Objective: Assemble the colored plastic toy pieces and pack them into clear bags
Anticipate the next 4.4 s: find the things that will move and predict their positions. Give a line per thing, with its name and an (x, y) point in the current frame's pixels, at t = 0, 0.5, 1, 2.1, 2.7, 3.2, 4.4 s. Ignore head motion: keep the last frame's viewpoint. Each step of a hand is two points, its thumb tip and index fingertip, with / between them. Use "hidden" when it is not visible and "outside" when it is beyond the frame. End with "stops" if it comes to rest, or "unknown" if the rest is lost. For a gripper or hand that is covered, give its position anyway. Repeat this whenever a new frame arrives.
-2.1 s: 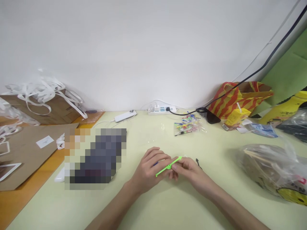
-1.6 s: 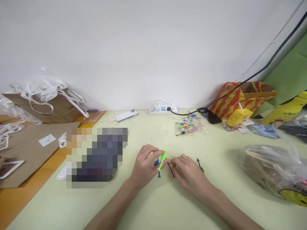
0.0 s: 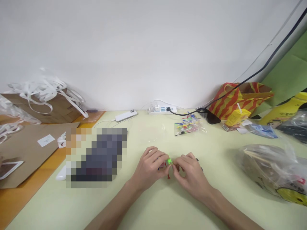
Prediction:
green plastic arrow: (170, 163) (171, 163) (186, 149) (173, 166) stops
white plastic arrow: hidden hidden hidden (190, 159) (192, 162) (193, 157) (175, 158)
white suction cup piece: hidden hidden hidden (193, 164) (193, 165) (195, 159) (171, 159)
left hand: (167, 162)/(170, 161) (167, 162)/(171, 161) (165, 161)/(167, 161) (170, 165)/(170, 161) (173, 166)/(173, 158) (171, 163)/(173, 156) (168, 159)/(172, 159)
right hand: (175, 166)/(176, 175) (176, 166)/(179, 174) (188, 155)/(189, 161) (190, 156)/(197, 160) (186, 154)/(188, 159) (190, 153)/(194, 158) (177, 165)/(175, 168)

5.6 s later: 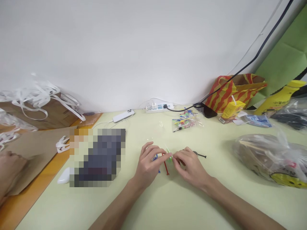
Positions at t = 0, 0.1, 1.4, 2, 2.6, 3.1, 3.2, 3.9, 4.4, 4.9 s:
white plastic arrow: (171, 155) (171, 155) (159, 155) (213, 127) (188, 150) (180, 165) stops
white suction cup piece: (171, 156) (171, 156) (168, 158) (170, 165) (177, 156) hidden hidden hidden hidden hidden
black plastic arrow: (200, 155) (200, 155) (200, 155) (200, 155) (189, 148) (192, 153) (191, 152) (190, 145) (187, 143) (177, 150)
black suction cup piece: (195, 163) (195, 163) (195, 163) (195, 163) (194, 157) (193, 154) (192, 154) (191, 149) (188, 147) (178, 154)
left hand: (161, 155)/(172, 156) (161, 155)/(171, 154) (172, 158)/(169, 161) (174, 165)/(172, 167) (179, 159)/(177, 155) (182, 163)/(183, 153) (183, 162)/(185, 154) (182, 165)/(186, 164) (182, 162)/(181, 163) (181, 157)/(181, 155)
right hand: (175, 159)/(179, 168) (175, 159)/(179, 167) (176, 159)/(179, 165) (209, 135)/(215, 147) (185, 157)/(190, 165) (194, 156)/(199, 154) (193, 157)/(198, 156) (194, 152)/(198, 153) (190, 151)/(193, 151) (184, 158)/(182, 160)

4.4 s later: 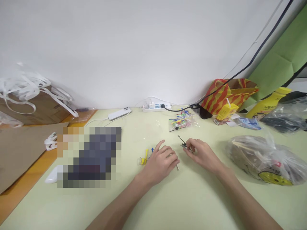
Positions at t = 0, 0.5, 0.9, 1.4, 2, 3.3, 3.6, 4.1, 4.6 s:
black plastic arrow: (184, 142) (174, 149) (171, 148) (210, 127) (183, 154) (186, 160) stops
black suction cup piece: (184, 146) (174, 153) (172, 154) (176, 158) (179, 157) hidden (176, 155) stops
yellow plastic arrow: (147, 155) (147, 155) (147, 155) (147, 155) (147, 155) (147, 155) (147, 155) (148, 152) (149, 147)
yellow suction cup piece: (141, 161) (141, 161) (141, 161) (141, 161) (141, 161) (140, 159) (138, 155) (132, 148) (146, 150)
left hand: (178, 161)/(177, 162) (177, 156)/(177, 154) (175, 154)/(174, 156) (178, 159)/(179, 158) (184, 162)/(182, 155) (143, 163)/(143, 161) (140, 158)/(141, 157) (135, 149)/(136, 147) (146, 155)/(145, 149)
right hand: (186, 150)/(189, 151) (180, 158)/(178, 159) (179, 154)/(175, 156) (211, 135)/(214, 141) (190, 160)/(198, 166) (155, 163)/(158, 169) (145, 167)/(146, 171) (149, 167)/(147, 172) (157, 156)/(154, 155)

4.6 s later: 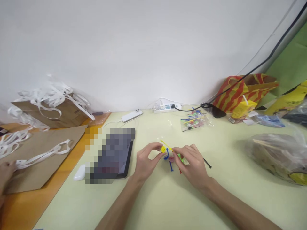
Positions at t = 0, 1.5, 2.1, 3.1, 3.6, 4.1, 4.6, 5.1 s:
yellow plastic arrow: (166, 146) (165, 146) (170, 156) (157, 157) (156, 159) (156, 162) (155, 165) (155, 165)
yellow suction cup piece: (163, 149) (170, 150) (169, 150) (157, 155) stops
blue suction cup piece: (166, 158) (166, 158) (166, 158) (166, 158) (163, 157) (161, 155) (161, 152) (160, 152)
left hand: (163, 153)/(162, 148) (168, 156)/(167, 151) (165, 155)/(165, 151) (156, 156)/(160, 155) (162, 157)/(164, 154) (162, 157)/(164, 157) (161, 156)/(162, 155) (162, 155)/(163, 154)
right hand: (175, 154)/(172, 154) (174, 157)/(169, 152) (174, 165)/(168, 152) (175, 156)/(171, 156) (171, 161)/(169, 160) (173, 160)/(172, 161) (170, 160)/(169, 164) (172, 161)/(168, 165)

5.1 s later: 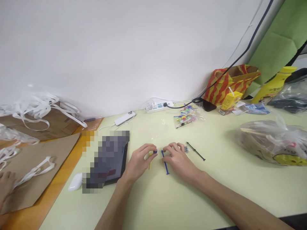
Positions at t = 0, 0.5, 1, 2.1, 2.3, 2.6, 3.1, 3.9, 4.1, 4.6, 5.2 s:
blue plastic arrow: (165, 162) (158, 160) (156, 155) (159, 161) (159, 161) (160, 161) (159, 161) (159, 157) stops
blue suction cup piece: (155, 151) (157, 150) (159, 156) (163, 158) (162, 157) (162, 157) (160, 156) (157, 155) stops
left hand: (156, 154)/(158, 152) (157, 153)/(157, 148) (159, 156)/(160, 153) (164, 165)/(161, 155) (163, 164)/(162, 156) (163, 160)/(163, 156) (159, 159)/(160, 154) (157, 159)/(160, 156) (157, 159)/(160, 156) (161, 161)/(162, 153) (157, 160)/(161, 154)
right hand: (168, 159)/(164, 163) (170, 155)/(164, 162) (164, 158)/(162, 159) (170, 155)/(163, 158) (170, 155)/(163, 158) (171, 155)/(163, 158) (168, 159)/(162, 161) (172, 156)/(170, 156) (172, 157)/(171, 158) (168, 157)/(167, 157) (169, 155)/(166, 154)

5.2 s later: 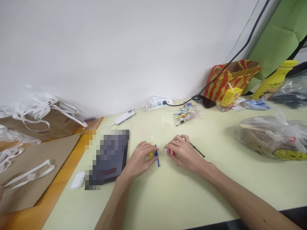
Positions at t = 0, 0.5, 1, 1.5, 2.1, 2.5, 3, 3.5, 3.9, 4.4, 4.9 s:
red plastic arrow: (174, 161) (174, 161) (174, 161) (174, 161) (174, 161) (171, 154) (168, 152) (166, 155) (166, 152) (167, 158) (168, 149)
red suction cup piece: (168, 151) (169, 151) (168, 151) (165, 153) (161, 149) (161, 149) (159, 148) (160, 150) (161, 154) (163, 157) (163, 150)
left hand: (157, 157)/(161, 152) (156, 157)/(158, 151) (156, 157)/(157, 150) (165, 157)/(163, 151) (159, 152)/(164, 147) (158, 152)/(163, 150) (158, 151)/(159, 149) (157, 151)/(160, 148) (159, 154)/(162, 153) (163, 157)/(164, 157) (162, 153)/(163, 150)
right hand: (169, 153)/(165, 151) (169, 152)/(165, 151) (169, 153)/(164, 150) (169, 155)/(161, 150) (175, 150)/(176, 155) (175, 152)/(176, 158) (175, 152)/(169, 156) (168, 153)/(167, 155) (169, 154)/(165, 158) (165, 154)/(169, 155) (171, 146)/(173, 147)

